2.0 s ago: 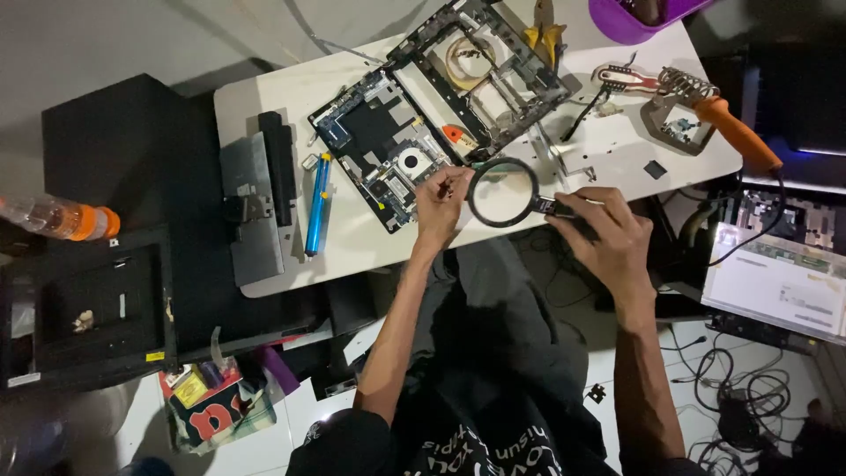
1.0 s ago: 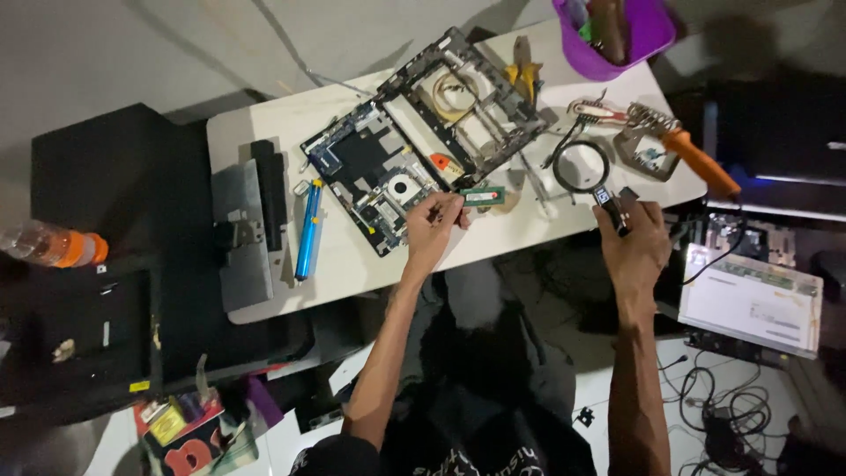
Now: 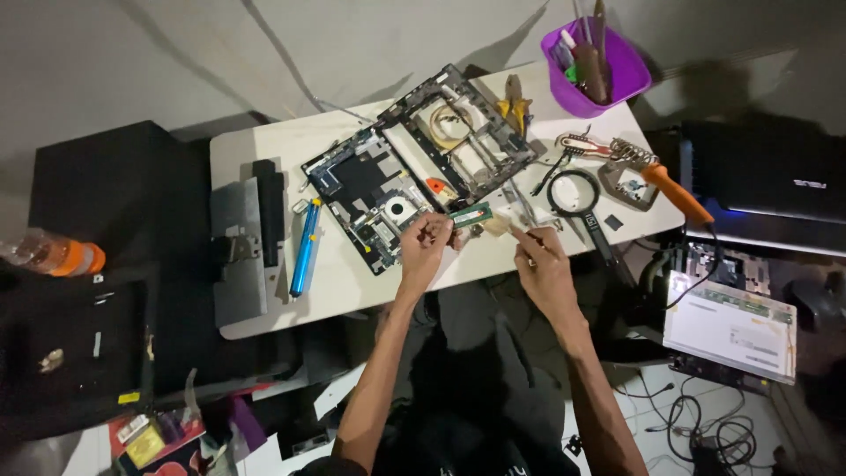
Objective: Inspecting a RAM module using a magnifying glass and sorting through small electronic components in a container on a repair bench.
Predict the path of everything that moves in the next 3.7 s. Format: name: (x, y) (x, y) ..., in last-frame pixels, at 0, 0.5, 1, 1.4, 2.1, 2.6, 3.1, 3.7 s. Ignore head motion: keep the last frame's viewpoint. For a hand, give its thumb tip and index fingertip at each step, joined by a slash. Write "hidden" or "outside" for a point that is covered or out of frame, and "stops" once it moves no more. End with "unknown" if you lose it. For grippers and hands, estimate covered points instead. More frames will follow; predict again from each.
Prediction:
small red-handled screwdriver: hidden (492, 235) (487, 241) (485, 240) (481, 246) (479, 242) (486, 257) (486, 257)
right hand: (522, 248)/(510, 228) (474, 256)/(468, 250) (479, 253)/(472, 246) (478, 252)/(472, 246) (477, 252)/(472, 246) (479, 248)/(475, 240) (491, 227)/(493, 218) (573, 50)/(594, 83)

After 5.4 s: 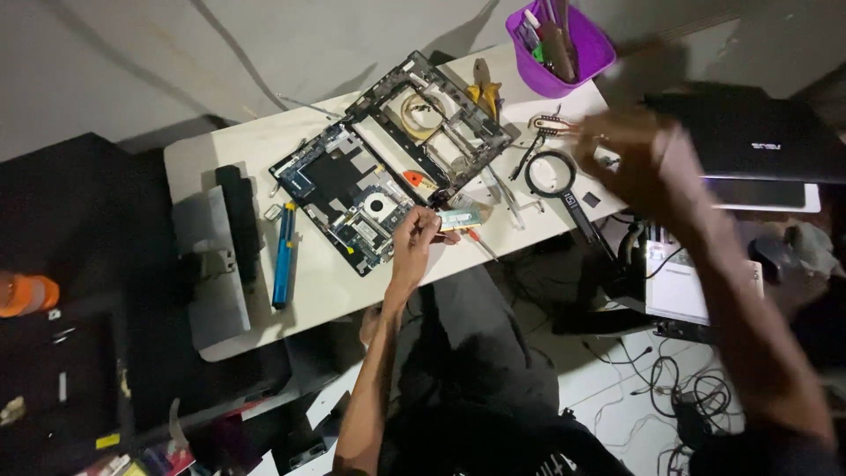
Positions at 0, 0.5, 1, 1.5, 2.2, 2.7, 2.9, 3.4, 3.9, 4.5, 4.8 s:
green RAM module: (459, 218) (456, 233) (455, 235) (454, 235) (461, 236) (479, 229) (488, 232) (471, 228) (421, 195) (384, 212) (386, 212)
left hand: (438, 221)/(438, 221) (438, 229)/(440, 237) (436, 232)/(437, 236) (436, 232)/(437, 237) (443, 232)/(443, 238) (461, 223)/(457, 227) (467, 226)/(465, 233) (452, 221)/(449, 233) (404, 192)/(404, 198) (365, 209)/(368, 207) (366, 210)/(368, 206)
right hand: (579, 149)/(581, 131) (529, 281)/(536, 243) (528, 287)/(538, 247) (529, 292)/(536, 248) (539, 327)/(554, 297) (499, 354)/(521, 321) (499, 353)/(518, 321) (540, 324)/(541, 319) (546, 272)/(535, 269) (500, 190)/(507, 196) (485, 196)/(491, 198)

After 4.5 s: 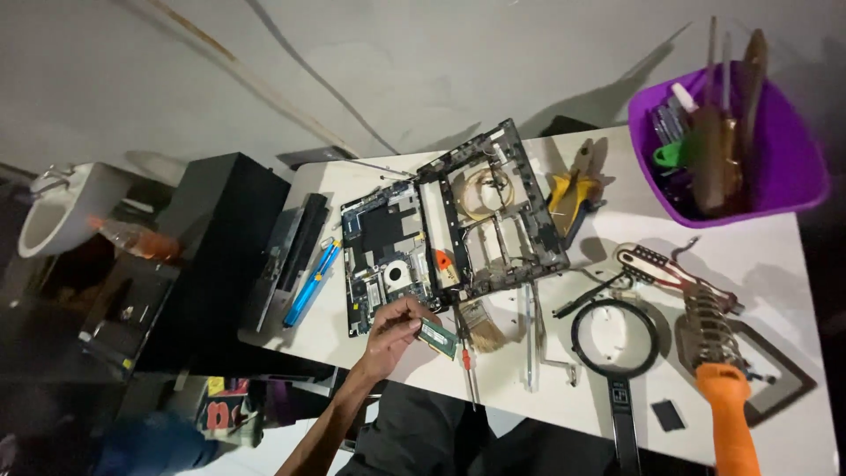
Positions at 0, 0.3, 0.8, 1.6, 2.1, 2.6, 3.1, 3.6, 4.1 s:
green RAM module: (438, 337) (437, 338) (442, 336) (430, 337) (457, 343) (480, 347) (526, 364) (554, 386) (561, 382)
left hand: (418, 325)/(422, 324) (416, 328)/(419, 324) (424, 330)/(430, 330) (413, 325)/(415, 325) (441, 330)/(442, 332) (463, 332)/(465, 340) (499, 355)/(503, 355) (529, 374)/(531, 376) (536, 368)/(535, 380)
right hand: (731, 360)/(739, 375) (700, 354)/(708, 363) (664, 322)/(667, 320) (604, 324)/(605, 322) (637, 331)/(658, 337) outside outside outside (784, 238)/outside

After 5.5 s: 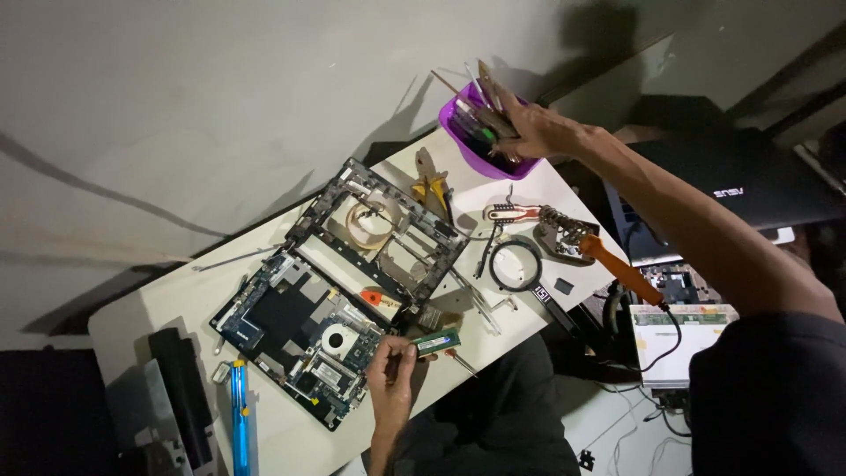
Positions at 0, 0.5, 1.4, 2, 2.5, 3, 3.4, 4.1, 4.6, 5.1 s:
bunch of hand tools: (486, 119) (493, 112) (496, 102) (490, 104) (496, 103) (483, 112) (480, 117) (497, 105) (495, 103) (502, 100)
right hand: (501, 144)/(492, 84) (505, 148)/(492, 91) (498, 118)/(494, 103) (491, 121)/(493, 115) (494, 122)/(503, 117) (498, 148)/(498, 99) (487, 144)/(497, 113) (505, 125)/(508, 107) (500, 132)/(506, 106) (507, 132)/(514, 103)

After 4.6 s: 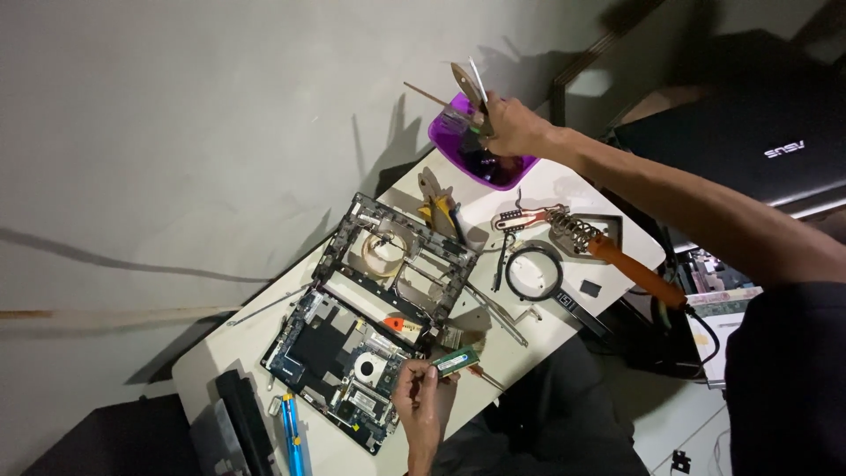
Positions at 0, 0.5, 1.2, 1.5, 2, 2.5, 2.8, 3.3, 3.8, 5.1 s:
purple plastic container: (484, 141) (484, 141) (484, 141) (484, 141) (484, 141) (484, 141) (484, 141) (484, 141) (477, 174) (467, 183)
bunch of hand tools: (475, 116) (480, 113) (488, 119) (477, 116) (467, 123) (460, 136) (457, 166) stops
right hand: (490, 140)/(491, 113) (493, 141)/(494, 111) (494, 146)/(485, 109) (489, 133)/(466, 119) (485, 166)/(488, 164) (493, 168)/(496, 165) (507, 187)/(513, 186) (499, 197)/(505, 195) (503, 193)/(509, 193) (508, 157)/(506, 146)

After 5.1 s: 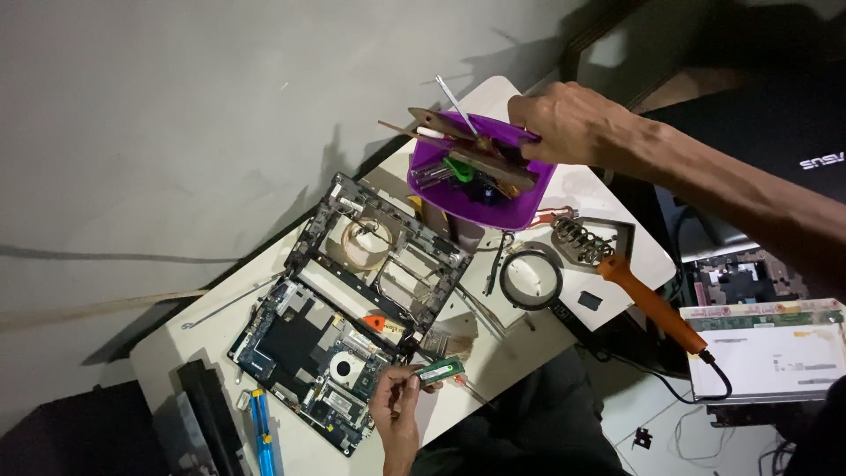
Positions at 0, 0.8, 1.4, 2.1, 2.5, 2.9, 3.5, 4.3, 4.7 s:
purple plastic container: (481, 172) (483, 163) (466, 171) (465, 166) (464, 161) (471, 157) (473, 165) (479, 158) (479, 158)
bunch of hand tools: (473, 155) (473, 155) (473, 155) (469, 156) (470, 165) (476, 164) (473, 172) (479, 146) (539, 116)
right hand: (528, 145)/(527, 132) (531, 152)/(527, 121) (500, 104)/(511, 102) (440, 125)/(432, 107) (494, 196)/(456, 163) (502, 173)/(445, 145) (485, 165)/(447, 139) (512, 148)/(469, 127) (577, 130)/(542, 84)

